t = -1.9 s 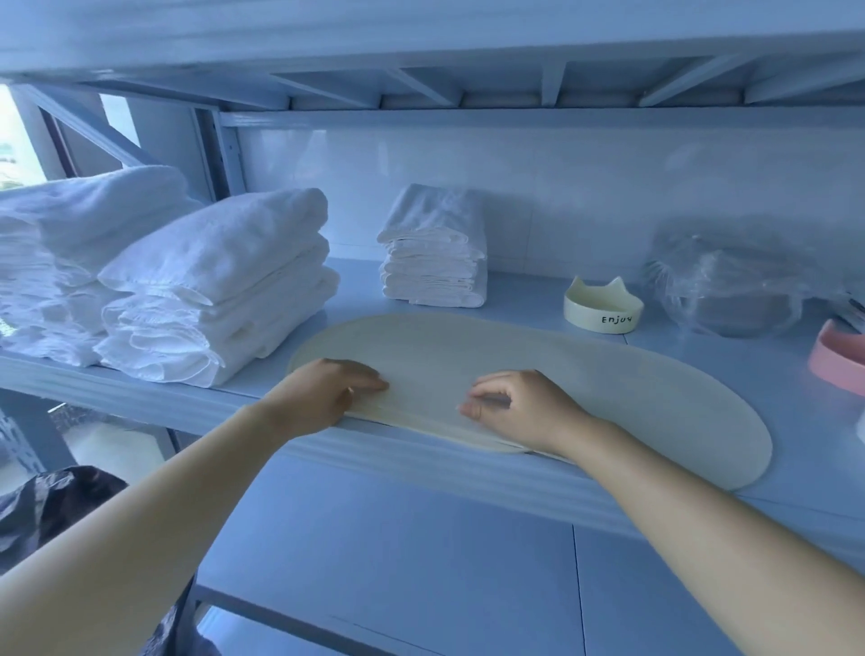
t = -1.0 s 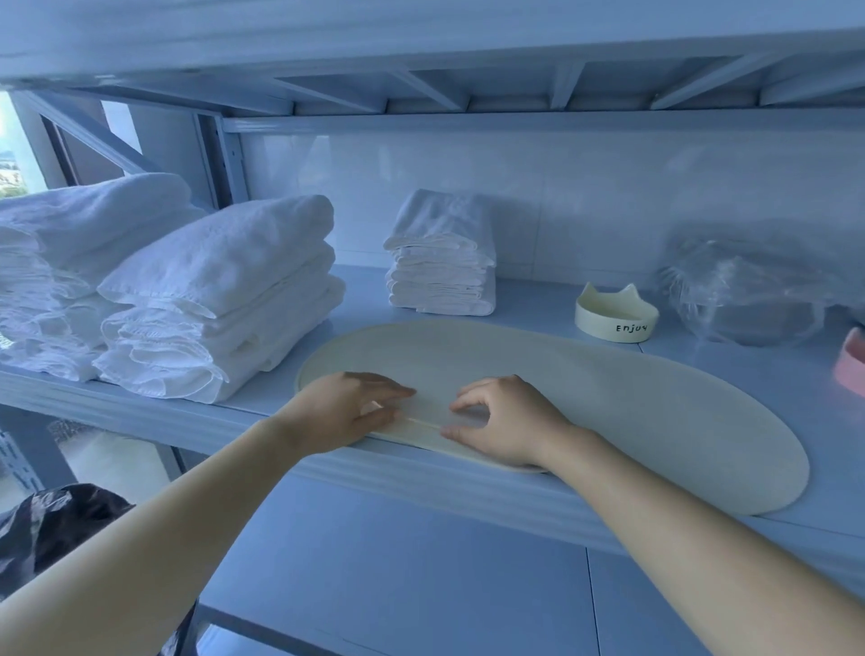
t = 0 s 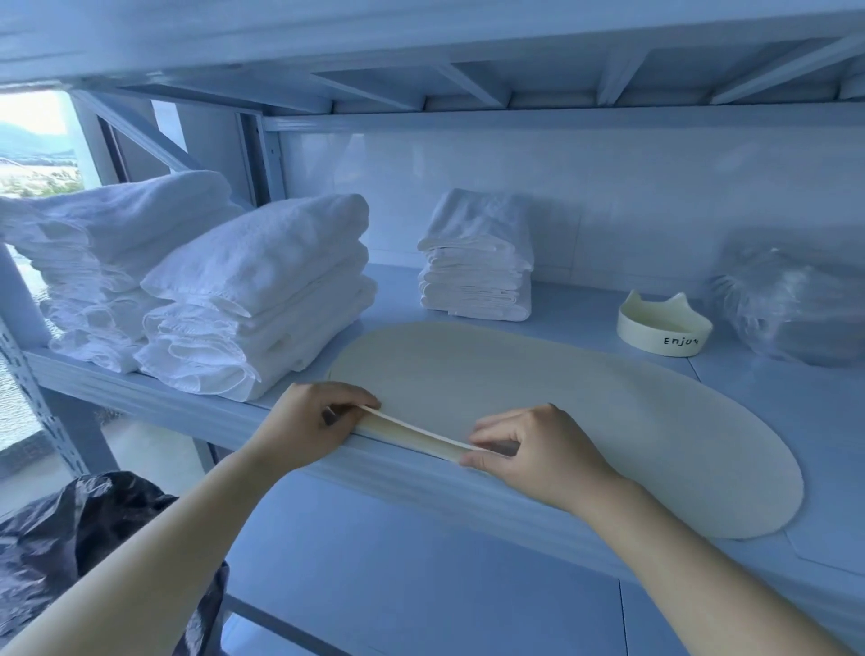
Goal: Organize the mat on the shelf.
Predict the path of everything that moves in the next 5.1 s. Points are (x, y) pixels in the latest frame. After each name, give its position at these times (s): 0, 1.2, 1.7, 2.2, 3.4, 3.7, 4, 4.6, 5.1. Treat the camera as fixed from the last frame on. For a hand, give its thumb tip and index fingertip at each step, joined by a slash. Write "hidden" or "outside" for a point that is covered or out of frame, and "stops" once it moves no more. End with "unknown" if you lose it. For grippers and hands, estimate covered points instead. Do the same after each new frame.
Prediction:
stack of beige oval mats: (561, 413) (535, 410) (538, 405) (551, 403) (577, 396) (577, 405) (600, 407) (599, 410) (608, 401)
left hand: (350, 413)/(375, 410) (399, 442)/(409, 427) (396, 435)/(415, 422) (355, 385)/(371, 378) (580, 414)/(605, 390) (518, 433)/(544, 395) (577, 482)/(574, 428) (594, 507)/(578, 443) (636, 492)/(606, 435)
right hand: (458, 453)/(477, 453) (459, 462)/(462, 447) (510, 454)/(496, 451) (484, 466)/(494, 448) (602, 439)/(589, 390) (616, 434)/(583, 422) (663, 473)/(645, 470) (630, 521)/(626, 470) (652, 483)/(636, 451)

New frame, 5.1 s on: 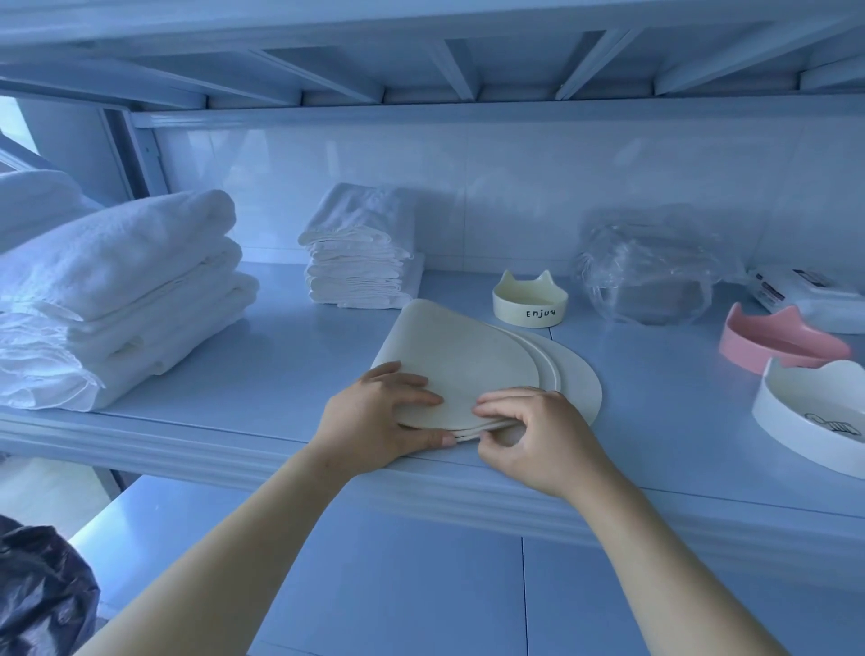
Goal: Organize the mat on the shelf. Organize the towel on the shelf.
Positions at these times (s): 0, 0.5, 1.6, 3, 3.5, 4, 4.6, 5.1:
stack of beige oval mats: (473, 372) (474, 371) (480, 371) (510, 366) stops
left hand: (458, 444)/(446, 400) (443, 449)/(445, 411) (424, 393)/(436, 385) (334, 286)/(340, 233) (348, 304)/(348, 244) (341, 304)/(349, 247) (341, 300)/(350, 244) (355, 306)/(357, 248)
right hand: (479, 436)/(471, 410) (461, 454)/(471, 419) (446, 391)/(445, 387) (367, 285)/(361, 229) (380, 300)/(360, 236) (381, 297)/(363, 238) stops

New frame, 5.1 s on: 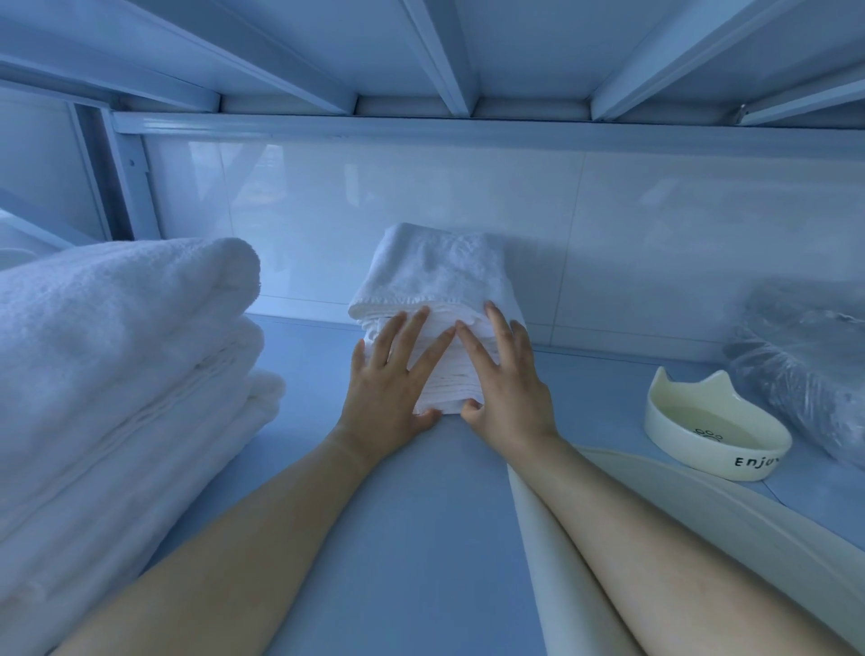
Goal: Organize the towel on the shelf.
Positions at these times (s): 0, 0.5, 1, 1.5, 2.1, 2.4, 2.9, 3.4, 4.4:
stack of small white towels: (439, 318) (433, 315) (432, 316) (420, 322) (389, 349) (390, 353) (388, 354) (384, 350) (355, 389)
left hand: (432, 417)/(443, 329) (402, 408)/(434, 331) (397, 404)/(427, 322) (373, 416)/(402, 336) (322, 465)/(352, 367) (329, 462)/(360, 382) (332, 474)/(351, 370) (313, 460)/(339, 378) (286, 553)/(297, 429)
right hand: (472, 399)/(458, 321) (464, 407)/(456, 319) (472, 408)/(455, 326) (458, 413)/(445, 337) (412, 435)/(414, 350) (428, 454)/(418, 363) (430, 452)/(418, 364) (428, 452)/(417, 370) (390, 502)/(398, 380)

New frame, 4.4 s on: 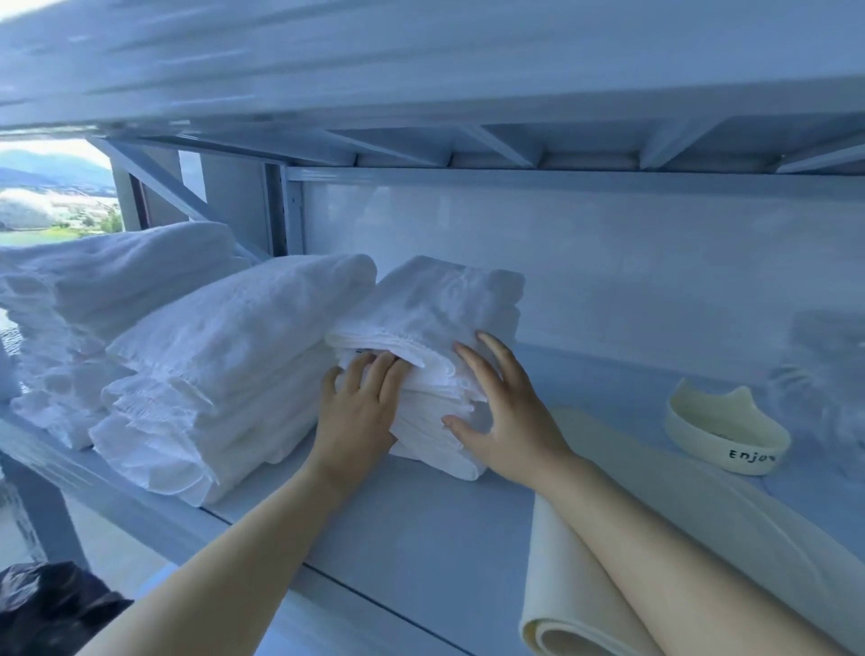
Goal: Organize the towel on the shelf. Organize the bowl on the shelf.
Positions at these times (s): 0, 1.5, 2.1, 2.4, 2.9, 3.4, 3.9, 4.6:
stack of small white towels: (430, 363) (385, 397) (379, 393) (378, 389) (378, 389) (378, 389) (378, 389) hidden
left hand: (380, 447)/(394, 371) (292, 527)/(324, 425) (276, 514)/(307, 420) (292, 518)/(278, 411) (330, 521)/(340, 391) (581, 536)/(607, 456) (846, 587)/outside outside
right hand: (443, 414)/(455, 343) (403, 558)/(418, 405) (379, 544)/(386, 399) (378, 542)/(396, 397) (384, 531)/(394, 398) (630, 574)/(637, 491) outside outside

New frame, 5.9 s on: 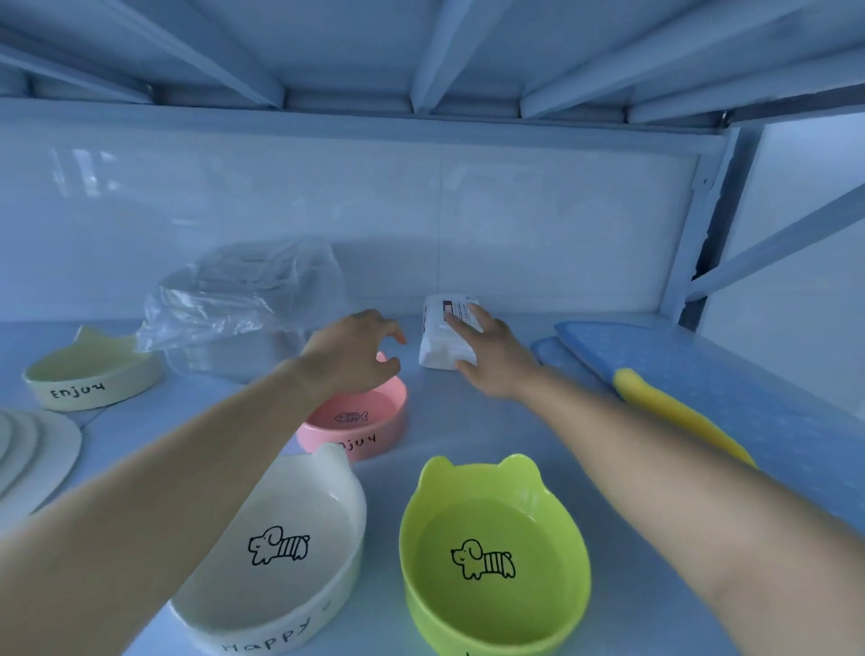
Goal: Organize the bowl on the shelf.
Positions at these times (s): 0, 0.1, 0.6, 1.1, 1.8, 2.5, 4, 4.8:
white pack of wipes: (450, 331) (450, 331) (453, 328) (465, 335) (487, 333) (477, 315) (497, 328) (497, 328)
containers in clear plastic bag: (246, 311) (246, 311) (246, 311) (246, 311) (246, 311) (246, 311) (303, 302) (416, 301)
left hand: (394, 358)/(403, 338) (394, 362)/(399, 341) (422, 336)/(414, 320) (430, 352)/(428, 334) (449, 352)/(474, 334) (419, 335)/(436, 307) (277, 331)/(283, 281) (394, 320)/(410, 277)
right hand: (458, 359)/(449, 311) (457, 364)/(447, 319) (441, 357)/(423, 329) (462, 369)/(446, 344) (507, 355)/(503, 342) (494, 331)/(496, 326) (313, 337)/(309, 296) (433, 335)/(425, 289)

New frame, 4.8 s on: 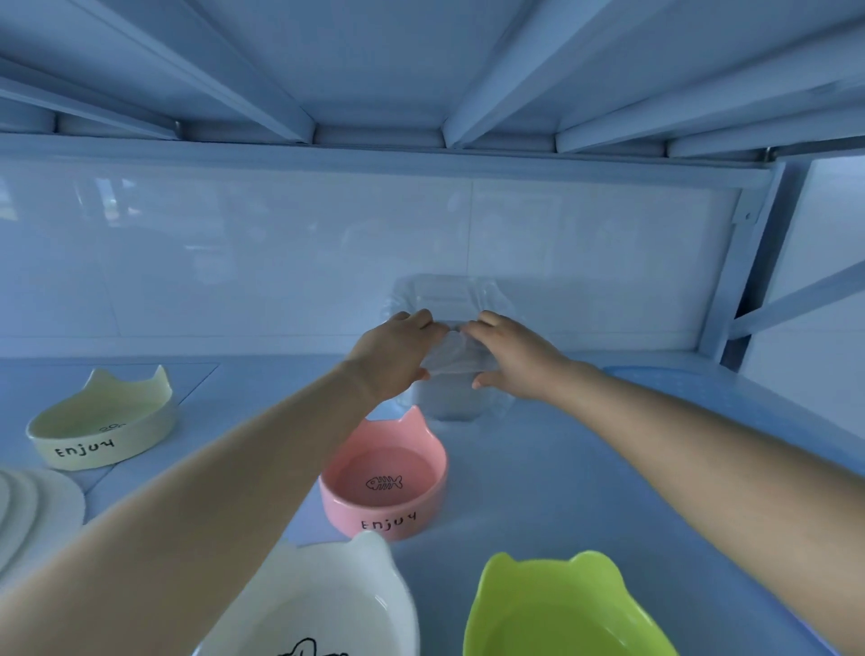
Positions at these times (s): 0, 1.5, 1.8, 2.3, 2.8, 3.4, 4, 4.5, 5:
lime green pet bowl: (565, 619) (565, 619) (565, 619) (569, 646) (536, 487) (551, 437) (551, 439) (565, 438) (575, 437)
pink cat-ear bowl: (384, 477) (384, 477) (384, 477) (384, 477) (384, 477) (391, 476) (435, 466) (473, 452) (471, 462)
left hand: (428, 369)/(445, 322) (454, 541)/(489, 508) (441, 620)/(474, 574) outside/(475, 613) (395, 557)/(415, 547) (411, 493)/(412, 497) (463, 473)/(449, 485) (486, 466)/(477, 482) (460, 468)/(473, 435)
right hand: (471, 386)/(461, 334) (516, 557)/(509, 537) outside outside (520, 549)/(542, 551) (541, 475)/(550, 479) (546, 483)/(535, 458) (565, 484)/(555, 463) (524, 481)/(517, 438)

